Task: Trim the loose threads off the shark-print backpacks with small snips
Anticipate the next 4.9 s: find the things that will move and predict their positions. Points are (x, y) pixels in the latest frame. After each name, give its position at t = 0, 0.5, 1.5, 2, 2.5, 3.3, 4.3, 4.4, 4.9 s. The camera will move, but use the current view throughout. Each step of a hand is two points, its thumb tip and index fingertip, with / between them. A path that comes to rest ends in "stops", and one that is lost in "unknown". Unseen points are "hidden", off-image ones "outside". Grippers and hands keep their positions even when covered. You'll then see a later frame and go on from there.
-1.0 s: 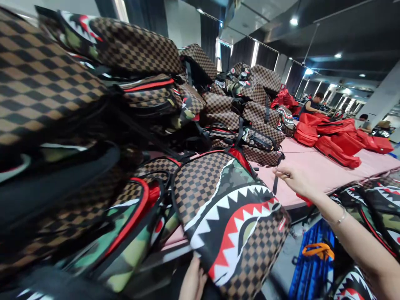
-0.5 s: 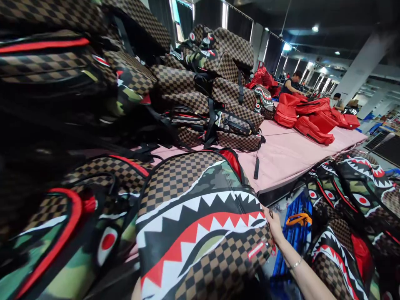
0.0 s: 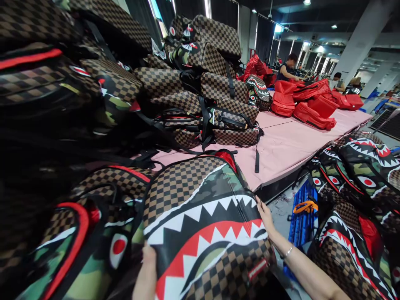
checkered camo shark-print backpack: (203, 229) (204, 217) (208, 207) (209, 214) (216, 208) (213, 223) (207, 228) (210, 229) (211, 229)
small black snips with red ribbon: (265, 197) (258, 186) (238, 170) (259, 196) (288, 232) (282, 273) (284, 267) (280, 271) (261, 295)
left hand: (156, 243)/(158, 238) (193, 194)/(193, 190) (220, 170)/(220, 175) (222, 171)/(222, 174) (265, 245)/(270, 238) (266, 249)/(263, 258) (259, 230)/(256, 236) (244, 224)/(242, 228) (243, 267)/(239, 281)
right hand: (259, 203)/(256, 197) (253, 182)/(249, 185) (236, 173)/(236, 169) (233, 172)/(233, 172) (282, 226)/(279, 226) (279, 277)/(280, 275) (278, 265)/(276, 268) (285, 267)/(274, 280) (271, 299)/outside

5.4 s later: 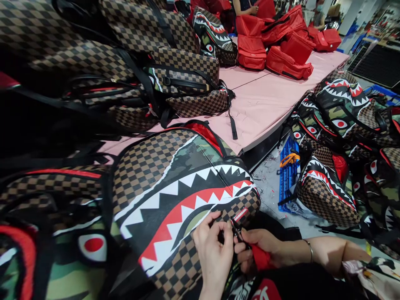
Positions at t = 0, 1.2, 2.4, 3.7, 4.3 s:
small black snips with red ribbon: (239, 232) (257, 198) (252, 198) (251, 195) (242, 202)
left hand: (227, 225)/(229, 231) (225, 249)/(227, 244) (225, 253)/(229, 250) (203, 244)/(203, 238) (198, 250)/(199, 243)
right hand: (238, 234)/(238, 243) (259, 201)/(254, 203) (254, 201)/(251, 201) (254, 201)/(253, 203) (245, 206)/(245, 208)

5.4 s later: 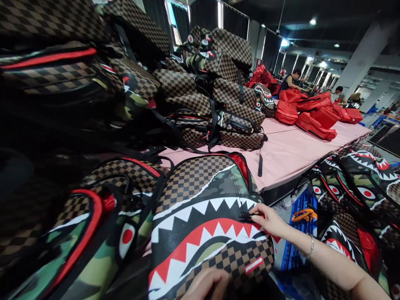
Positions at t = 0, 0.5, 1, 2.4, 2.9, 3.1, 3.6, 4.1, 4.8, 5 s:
checkered camo shark-print backpack: hidden hidden (239, 203) (231, 214) (233, 215) (231, 214) (231, 212) (232, 211) stops
small black snips with red ribbon: (248, 216) hidden hidden (219, 256) (213, 252) (211, 263) (216, 267) (210, 267) (205, 245) (192, 231)

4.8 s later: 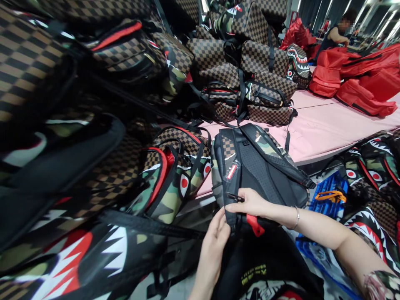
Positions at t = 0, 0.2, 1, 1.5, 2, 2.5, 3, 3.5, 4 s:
small black snips with red ribbon: (236, 197) (225, 184) (223, 183) (217, 204) (215, 209) (217, 205) (216, 210) (225, 210) (235, 195)
left hand: (229, 221)/(226, 207) (239, 222)/(220, 204) (208, 217)/(209, 209) (211, 218)/(212, 213) (213, 218)/(214, 213) (213, 219)/(214, 213) (213, 221)/(215, 213) (212, 223)/(211, 213) (212, 226)/(203, 213)
right hand: (227, 209)/(230, 206) (219, 196)/(217, 191) (218, 188)/(218, 186) (227, 203)/(223, 204) (225, 207)/(221, 207) (229, 201)/(226, 202) (225, 206)/(223, 209) (216, 221)/(215, 214) (223, 204)/(231, 213)

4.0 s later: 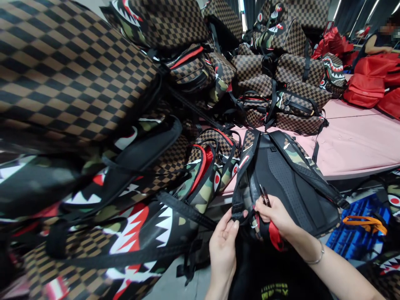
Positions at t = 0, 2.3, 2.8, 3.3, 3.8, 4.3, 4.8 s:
checkered camo shark-print backpack: (286, 185) (259, 193) (266, 193) (274, 194) (282, 188) (284, 185) (286, 185)
small black snips with red ribbon: (265, 197) hidden hidden hidden (257, 232) (255, 229) (257, 226)
left hand: (242, 223)/(234, 209) (249, 261)/(260, 245) unknown

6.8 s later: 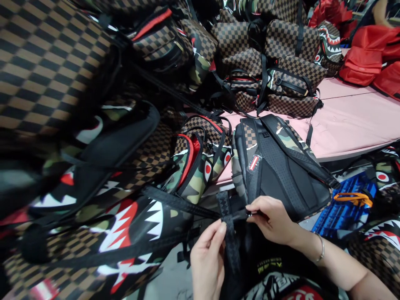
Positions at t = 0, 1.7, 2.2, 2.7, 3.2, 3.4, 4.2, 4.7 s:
checkered camo shark-print backpack: (280, 171) (269, 175) (268, 174) (265, 170) (262, 170) (260, 168) (257, 165) (257, 165)
small black snips with red ribbon: (246, 212) (271, 160) (263, 166) (261, 163) (257, 158) (257, 156) (249, 147) (249, 147)
left hand: (228, 226)/(226, 221) (249, 172)/(249, 166) (249, 171)/(251, 166) (249, 172)/(250, 165) (246, 172)/(248, 167) (244, 175)/(243, 167) stops
right hand: (247, 218)/(244, 216) (269, 159)/(270, 163) (261, 169)/(263, 168) (259, 166)/(260, 166) (256, 160)/(258, 160) (257, 158)/(257, 156) (249, 153)/(252, 149) (248, 154)/(250, 150)

